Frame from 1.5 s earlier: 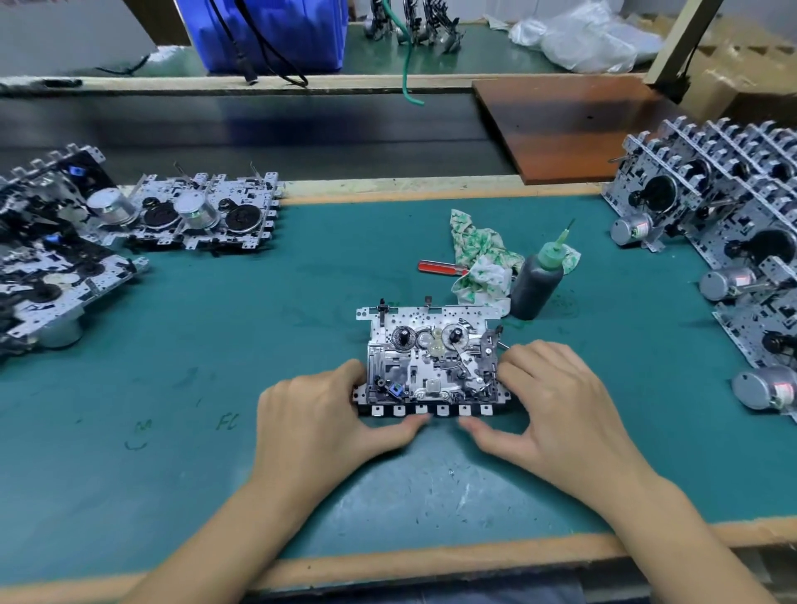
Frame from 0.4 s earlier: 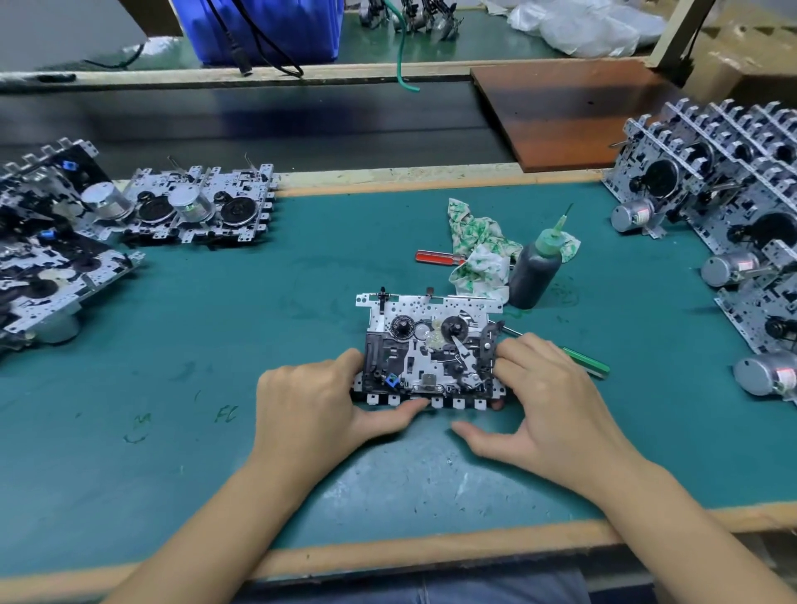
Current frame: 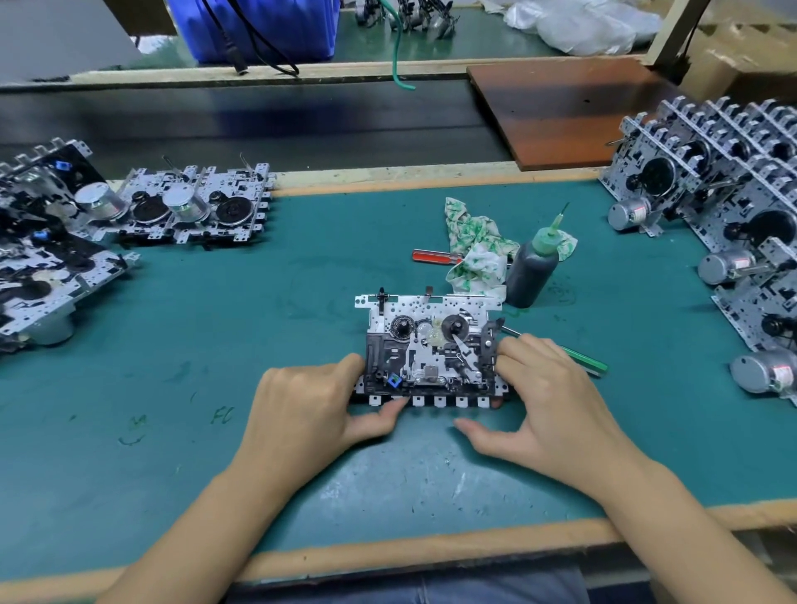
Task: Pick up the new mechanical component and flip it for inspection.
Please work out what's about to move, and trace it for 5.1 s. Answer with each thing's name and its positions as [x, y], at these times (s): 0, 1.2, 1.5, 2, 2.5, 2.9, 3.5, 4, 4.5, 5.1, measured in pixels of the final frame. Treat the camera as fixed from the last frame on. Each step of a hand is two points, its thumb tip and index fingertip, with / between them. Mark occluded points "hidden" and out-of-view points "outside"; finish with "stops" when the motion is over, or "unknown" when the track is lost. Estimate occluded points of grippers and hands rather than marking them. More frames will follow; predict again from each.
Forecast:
metal cassette mechanism with motor: [430, 349] [432, 359] [429, 360] [429, 361] [426, 358] [404, 340] stops
dark dropper bottle with green cap: [532, 270] [532, 270] [532, 270] [532, 270] [532, 270] [532, 270] [567, 274] [563, 325] [541, 341] [532, 343]
left hand: [400, 395]/[339, 403] [429, 426]/[341, 416] [423, 423]/[337, 415] [413, 423]/[335, 411] [414, 423]/[336, 409] [405, 405]/[348, 402] [411, 405]/[346, 415] [414, 404]/[359, 410] [414, 403]/[365, 413] [414, 400]/[364, 406]
right hand: [453, 413]/[505, 398] [460, 402]/[511, 392] [456, 405]/[505, 389] [461, 403]/[507, 395] [467, 403]/[495, 390] [534, 291]/[576, 266] [561, 265]/[574, 227] [566, 305]/[544, 316] [523, 321]/[518, 319] [513, 325]/[515, 337]

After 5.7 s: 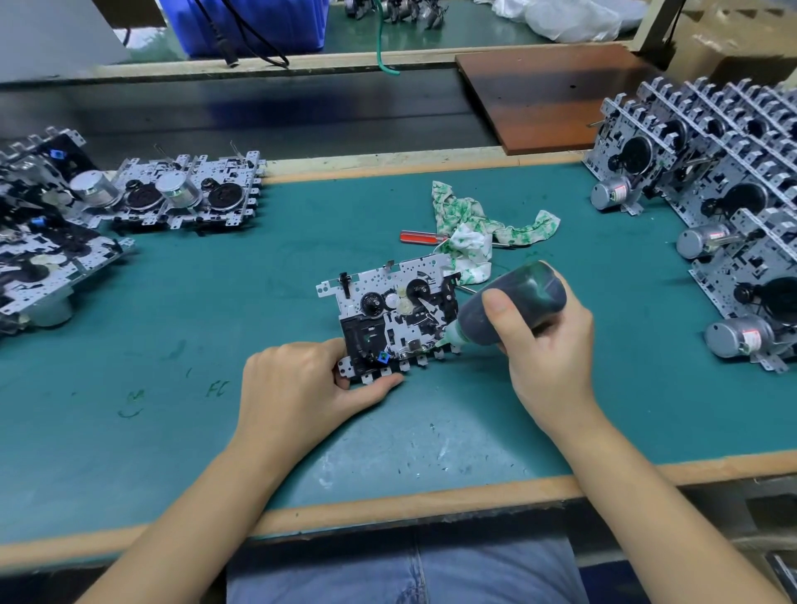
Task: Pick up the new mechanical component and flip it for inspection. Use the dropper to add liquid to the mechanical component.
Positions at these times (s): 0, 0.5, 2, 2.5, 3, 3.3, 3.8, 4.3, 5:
metal cassette mechanism with motor: [394, 319] [386, 309] [438, 307] [436, 318] [437, 319] [437, 323] [437, 323] [437, 323] [431, 344]
dark dropper bottle with green cap: [507, 306] [565, 265] [553, 268] [549, 268] [553, 267] [551, 260] [512, 239] [392, 226] [387, 226]
left hand: [399, 370]/[352, 381] [386, 355]/[321, 383] [427, 366]/[411, 241] [412, 374]/[408, 250] [418, 379]/[411, 249] [422, 388]/[413, 251] [423, 399]/[418, 247] [419, 391]/[413, 255] [411, 321]/[400, 291]
right hand: [491, 289]/[503, 298] [572, 243]/[553, 260] [581, 232]/[547, 266] [576, 234]/[538, 265] [581, 234]/[536, 264] [582, 235]/[533, 251] [483, 260]/[517, 221] [379, 240]/[391, 205] [509, 277]/[519, 317]

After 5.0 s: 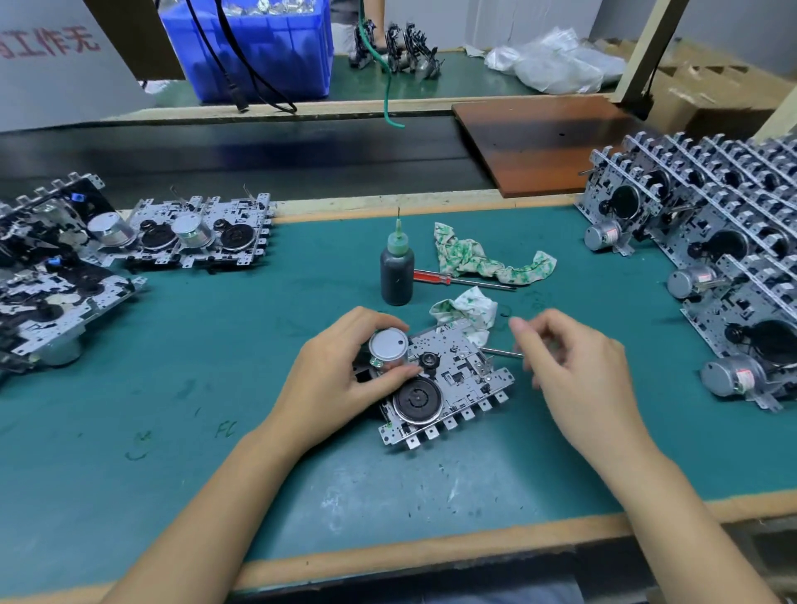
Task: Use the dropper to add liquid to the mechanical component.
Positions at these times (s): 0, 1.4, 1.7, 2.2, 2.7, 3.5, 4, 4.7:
metal cassette mechanism with motor: [438, 384] [404, 329] [397, 324] [417, 351] [442, 351] [429, 384] [438, 384] [441, 384]
left hand: [420, 362]/[408, 331] [376, 313]/[385, 329] [363, 345]/[386, 332] [401, 337]/[376, 327] [451, 414]/[429, 378] [432, 352]/[424, 330] [441, 356]/[443, 343] [434, 352]/[444, 344]
right hand: [514, 320]/[524, 358] [472, 309]/[479, 290] [464, 322]/[471, 306] [468, 344]/[464, 352] [457, 354]/[472, 319] [432, 402]/[432, 362] [438, 402]/[445, 361] [481, 395]/[472, 371]

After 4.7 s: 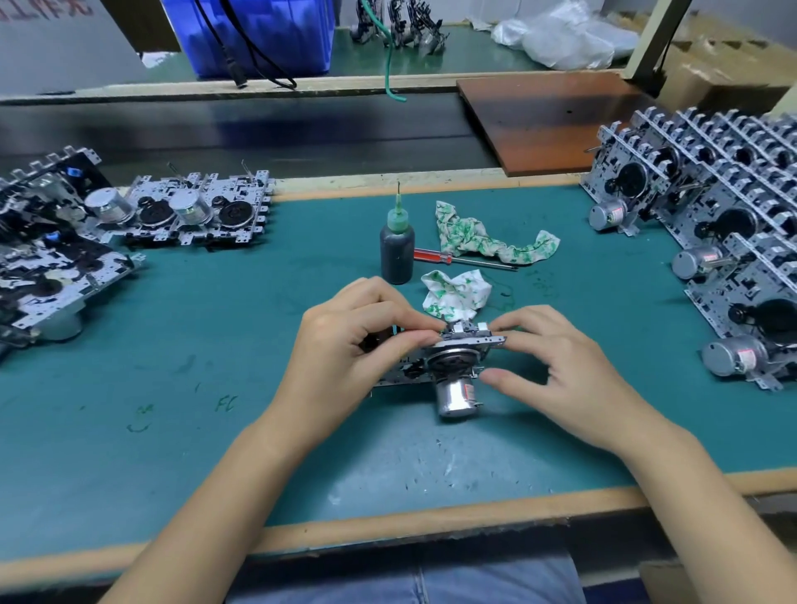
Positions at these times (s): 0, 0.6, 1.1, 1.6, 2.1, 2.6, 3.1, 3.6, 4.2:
metal cassette mechanism with motor: [438, 357] [440, 359] [589, 333] [723, 319] [714, 317] [703, 315] stops
metal cassette mechanism with motor: [58, 286] [58, 286] [58, 286] [58, 286] [58, 286] [58, 286] [43, 273] [61, 275] [346, 356]
left hand: [433, 327]/[443, 319] [426, 325]/[430, 308] [560, 279]/[568, 255] [694, 383]/[692, 328] [663, 346]/[668, 325] [241, 306]/[242, 285] [89, 306]/[5, 257] [115, 310]/[40, 248] [387, 409]/[380, 327]
right hand: [479, 371]/[471, 349] [424, 341]/[465, 328] [595, 308]/[659, 330] [747, 285]/[791, 331] [648, 226]/[662, 247] [255, 314]/[262, 309] [80, 284]/[75, 282] [135, 284]/[125, 285] [400, 339]/[404, 370]

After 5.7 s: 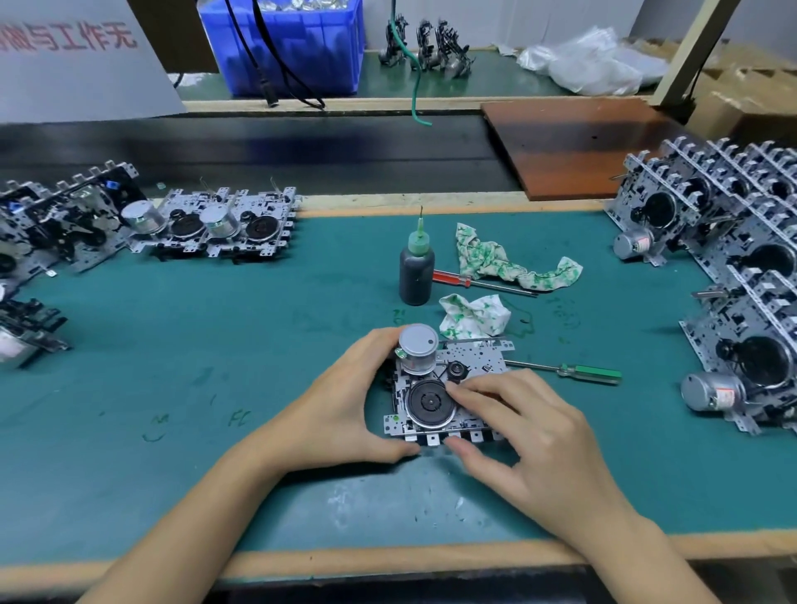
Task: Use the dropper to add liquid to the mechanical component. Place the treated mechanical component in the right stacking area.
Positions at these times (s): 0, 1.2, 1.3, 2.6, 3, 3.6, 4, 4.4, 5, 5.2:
dark dropper bottle with green cap: [416, 270] [416, 270] [416, 264] [525, 292] [508, 298] [507, 299] [510, 297] [629, 247] [546, 295] [539, 294]
metal cassette mechanism with motor: [448, 390] [461, 395] [461, 395] [461, 394] [460, 393] [460, 393] [460, 394] [453, 348] [424, 336] [423, 337]
left hand: [424, 445]/[425, 332] [432, 287]/[381, 243] [449, 279]/[412, 236] [435, 360]/[455, 341] [433, 358]/[455, 336] [434, 359]/[457, 333] [441, 357]/[453, 336] [439, 306]/[432, 298] [426, 350]/[387, 398] [422, 354]/[426, 395]
right hand: [449, 426]/[454, 386] [487, 380]/[473, 365] [482, 384]/[464, 367] [525, 255]/[508, 276] [499, 266]/[497, 290] [497, 266]/[493, 285] [504, 261]/[498, 280] [670, 221]/[618, 234] [532, 262]/[523, 277] [535, 268]/[520, 283]

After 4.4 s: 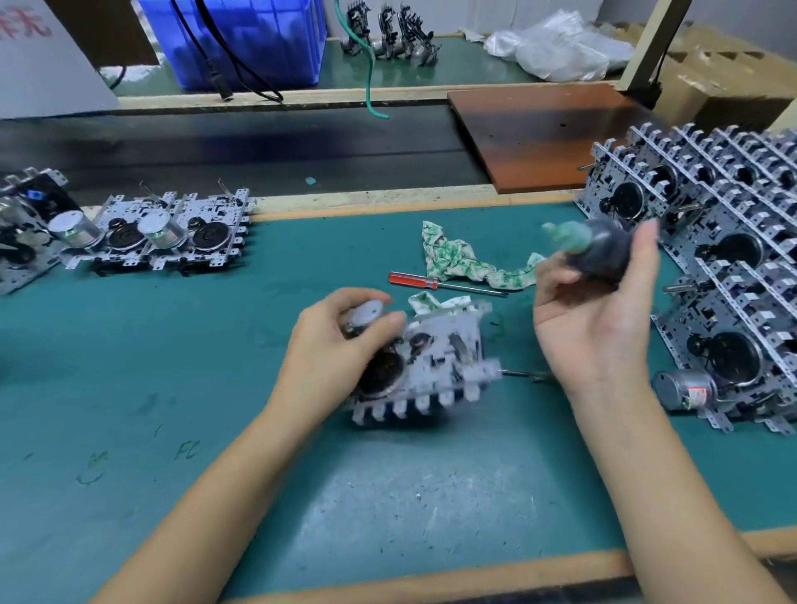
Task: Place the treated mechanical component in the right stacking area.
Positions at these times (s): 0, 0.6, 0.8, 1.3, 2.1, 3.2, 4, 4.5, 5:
dark dropper bottle with green cap: [595, 245] [507, 304] [498, 306] [492, 309] [497, 277] [299, 304] stops
metal cassette mechanism with motor: [418, 360] [387, 347] [386, 349] [388, 349] [430, 389] [405, 379] [415, 345] [378, 376] [383, 370]
green-handled screwdriver: [539, 376] [539, 376] [539, 376] [539, 376] [539, 376] [539, 376] [539, 376] [515, 369] [479, 400]
left hand: [402, 315]/[394, 306] [389, 364]/[353, 414] [384, 369]/[395, 409] [388, 380]/[393, 419] [425, 277]/[434, 296] [330, 300]/[311, 269] [340, 287]/[441, 355] [346, 295]/[440, 330] [345, 303]/[426, 330]
right hand: [636, 216]/[584, 232] [491, 269]/[484, 284] [493, 277]/[478, 294] [480, 280]/[468, 300] [460, 273]/[481, 241] [397, 459]/[413, 306] [456, 387]/[353, 387] [481, 373]/[496, 364] [427, 365]/[446, 407]

